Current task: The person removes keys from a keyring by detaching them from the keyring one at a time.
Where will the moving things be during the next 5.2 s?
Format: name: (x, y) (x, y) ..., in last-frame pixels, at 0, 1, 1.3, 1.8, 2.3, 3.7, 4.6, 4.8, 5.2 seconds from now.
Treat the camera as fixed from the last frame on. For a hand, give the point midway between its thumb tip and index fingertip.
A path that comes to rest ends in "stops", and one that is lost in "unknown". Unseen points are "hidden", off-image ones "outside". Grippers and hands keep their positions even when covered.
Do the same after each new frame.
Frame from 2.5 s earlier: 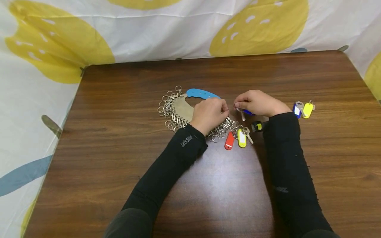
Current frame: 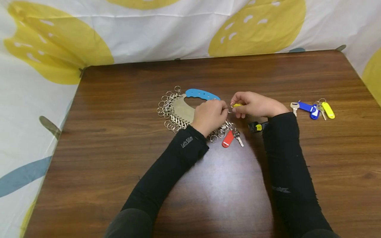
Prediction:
key with yellow tag and white label: (237, 107) (238, 110) (236, 111) (244, 117) (242, 115) (232, 105) (236, 106) stops

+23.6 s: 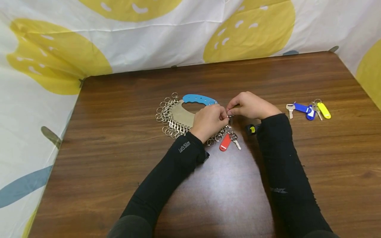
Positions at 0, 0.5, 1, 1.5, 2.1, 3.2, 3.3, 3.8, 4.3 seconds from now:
key with yellow tag and white label: (231, 117) (235, 118) (237, 118) (241, 110) (229, 108) (226, 103) (224, 103) (222, 99) (229, 100)
left hand: (220, 121) (220, 121) (220, 121) (221, 120) (221, 114) (218, 106) (218, 105) (217, 103) (219, 107)
right hand: (223, 114) (226, 114) (227, 114) (229, 105) (220, 99) (215, 95) (215, 94) (217, 100) (222, 100)

